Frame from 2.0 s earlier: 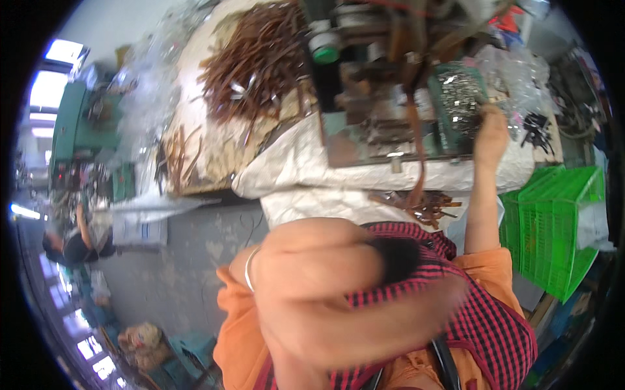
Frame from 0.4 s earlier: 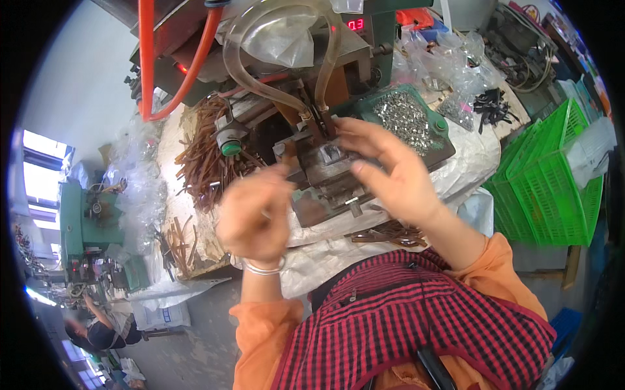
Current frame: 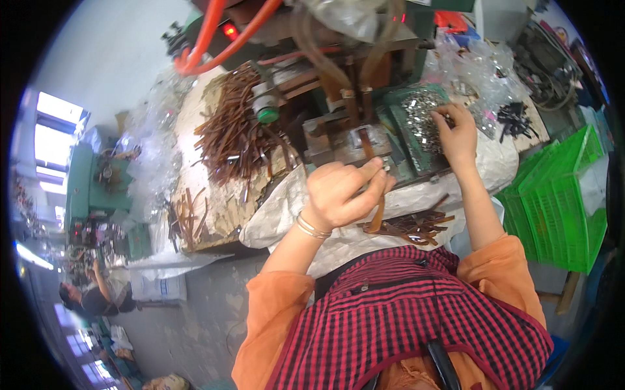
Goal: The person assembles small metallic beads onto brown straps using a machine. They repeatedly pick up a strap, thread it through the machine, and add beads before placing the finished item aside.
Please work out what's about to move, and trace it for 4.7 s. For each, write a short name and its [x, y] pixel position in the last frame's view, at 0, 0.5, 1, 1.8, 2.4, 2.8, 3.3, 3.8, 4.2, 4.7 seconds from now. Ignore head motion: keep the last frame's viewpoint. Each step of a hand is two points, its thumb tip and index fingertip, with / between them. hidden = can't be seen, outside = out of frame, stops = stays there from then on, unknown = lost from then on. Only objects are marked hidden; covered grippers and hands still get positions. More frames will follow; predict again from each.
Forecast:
brown strap: hidden hidden hidden [253, 164] [318, 170] [378, 178] stops
left hand: [384, 179]/[384, 176] [263, 173]/[256, 169] [248, 188]/[244, 188] [269, 153]/[268, 147] [388, 187]/[383, 179] [386, 185]/[386, 177] [374, 188]/[377, 182] [277, 152]/[280, 140] [243, 133]/[243, 128] [251, 158]/[253, 156]
right hand: [434, 119]/[438, 116] [440, 119]/[446, 109] [442, 109]/[442, 101] [398, 112]/[400, 94] [427, 133]/[427, 104] [435, 140]/[440, 136] [425, 124]/[421, 116] [439, 117]/[438, 109] [446, 121]/[445, 113] [377, 123]/[385, 101]

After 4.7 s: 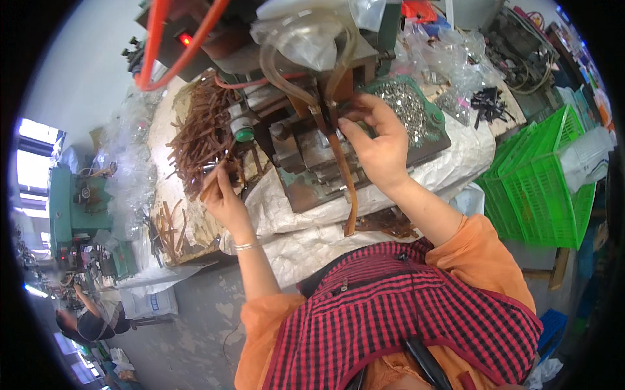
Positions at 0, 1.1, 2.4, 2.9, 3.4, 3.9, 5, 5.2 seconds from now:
brown strap: [212, 181] [347, 179] [348, 179] [348, 179] hidden hidden hidden hidden
brown strap: hidden hidden [203, 143] [233, 153] [347, 177] [350, 182] stops
left hand: [221, 168]/[224, 165] [352, 178]/[352, 174] [216, 148]/[213, 147] [210, 156]/[206, 154] [359, 189]/[358, 180] [340, 250]/[356, 235] [222, 174]/[222, 161] [217, 177]/[214, 168]
right hand: [344, 121]/[351, 98] [381, 104]/[384, 99] [388, 125]/[385, 109] [337, 127]/[343, 98] [400, 120]/[402, 104] [395, 115]/[398, 110] [364, 121]/[361, 107] [343, 124]/[351, 98]

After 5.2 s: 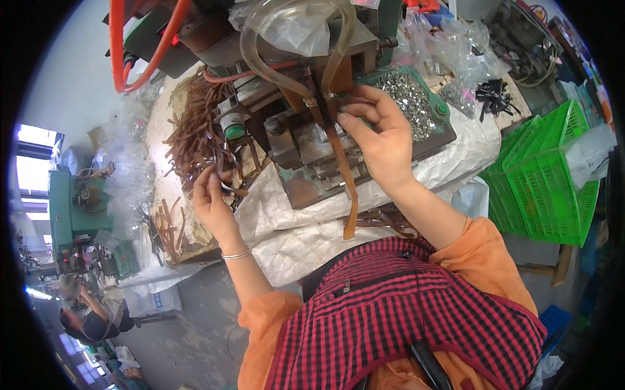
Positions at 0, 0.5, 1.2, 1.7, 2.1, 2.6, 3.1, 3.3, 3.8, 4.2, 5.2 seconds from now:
brown strap: [219, 179] [296, 163] [345, 181] [347, 181] [347, 181] [347, 181] hidden hidden hidden hidden hidden
brown strap: hidden hidden hidden hidden hidden [225, 185] [343, 185] [348, 177] stops
left hand: [213, 175]/[211, 166] [293, 185]/[291, 174] [340, 202]/[346, 191] [209, 155]/[210, 145] [208, 184]/[204, 181] [236, 173]/[236, 169] [349, 182]/[345, 175] [357, 173]/[353, 170] [306, 216]/[299, 211] [226, 151]/[208, 151] [234, 171]/[227, 163]
right hand: [342, 118]/[350, 90] [388, 120]/[388, 95] [439, 100]/[435, 96] [406, 94]/[402, 86] [456, 138]/[455, 130] [340, 117]/[347, 95] [359, 127]/[352, 100] [402, 115]/[405, 103] [400, 106]/[405, 100] [403, 100]/[405, 96] [338, 117]/[344, 91]

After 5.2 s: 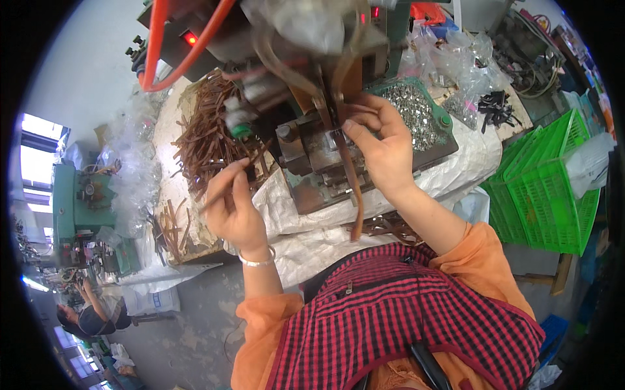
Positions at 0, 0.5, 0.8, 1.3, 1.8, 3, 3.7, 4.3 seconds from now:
brown strap: [237, 171] [355, 182] [352, 183] [359, 189] [359, 189] hidden hidden hidden
left hand: [243, 174]/[237, 166] [361, 188]/[361, 181] [360, 186]/[361, 179] [213, 198]/[210, 193] [229, 180]/[224, 183] [359, 179]/[359, 176] [246, 180]/[242, 177] [263, 183]/[260, 187]
right hand: [345, 125]/[351, 101] [404, 125]/[405, 113] [388, 110]/[391, 105] [432, 107]/[429, 101] [437, 133]/[435, 125] [408, 124]/[410, 113] [413, 110]/[417, 106] [407, 106]/[407, 98]

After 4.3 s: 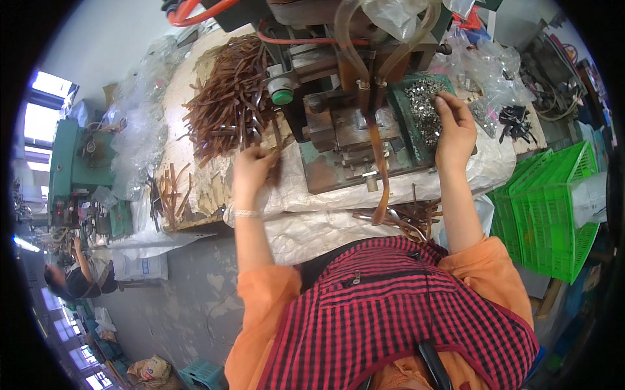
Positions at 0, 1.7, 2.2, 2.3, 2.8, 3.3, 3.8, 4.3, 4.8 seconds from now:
brown strap: [270, 154] [383, 171] [383, 171] [383, 171] [383, 171] hidden hidden hidden hidden
brown strap: hidden hidden hidden hidden [244, 143] [363, 179] [374, 171] [384, 162] [384, 162]
left hand: [273, 157]/[270, 160] [277, 170]/[276, 166] [260, 144]/[258, 146] [254, 162]/[251, 161] [249, 147]/[254, 151] [370, 172]/[371, 164] [391, 164]/[391, 158] [272, 75]/[262, 70] [281, 118]/[274, 112]
right hand: [436, 102]/[436, 94] [459, 110]/[458, 104] [459, 128]/[459, 120] [473, 145]/[473, 137] [375, 110]/[385, 89] [388, 128]/[387, 90] [448, 113]/[450, 103] [450, 98]/[448, 88] [459, 117]/[459, 109]

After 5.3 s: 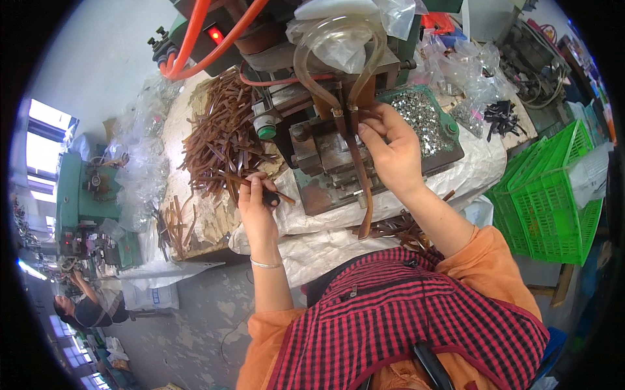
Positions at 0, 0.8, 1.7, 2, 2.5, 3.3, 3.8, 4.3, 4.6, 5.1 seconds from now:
brown strap: [259, 186] [362, 186] [388, 164] [388, 164] [388, 164] hidden hidden hidden hidden hidden
brown strap: hidden hidden hidden hidden [226, 169] [349, 181] [361, 199] [361, 187] stops
left hand: [243, 176]/[257, 175] [358, 159]/[371, 178] [205, 144]/[202, 150] [232, 145]/[228, 148] [246, 140]/[244, 143] [362, 191]/[360, 182] [365, 193]/[363, 188] [224, 203]/[219, 195] [229, 187]/[222, 186] [232, 171]/[231, 172]
right hand: [360, 129]/[357, 108] [414, 126]/[419, 119] [418, 112]/[416, 105] [440, 111]/[439, 103] [396, 113]/[397, 96] [407, 132]/[407, 115] [404, 135]/[403, 128] [424, 129]/[422, 118] [426, 126]/[422, 117] [385, 131]/[387, 108]

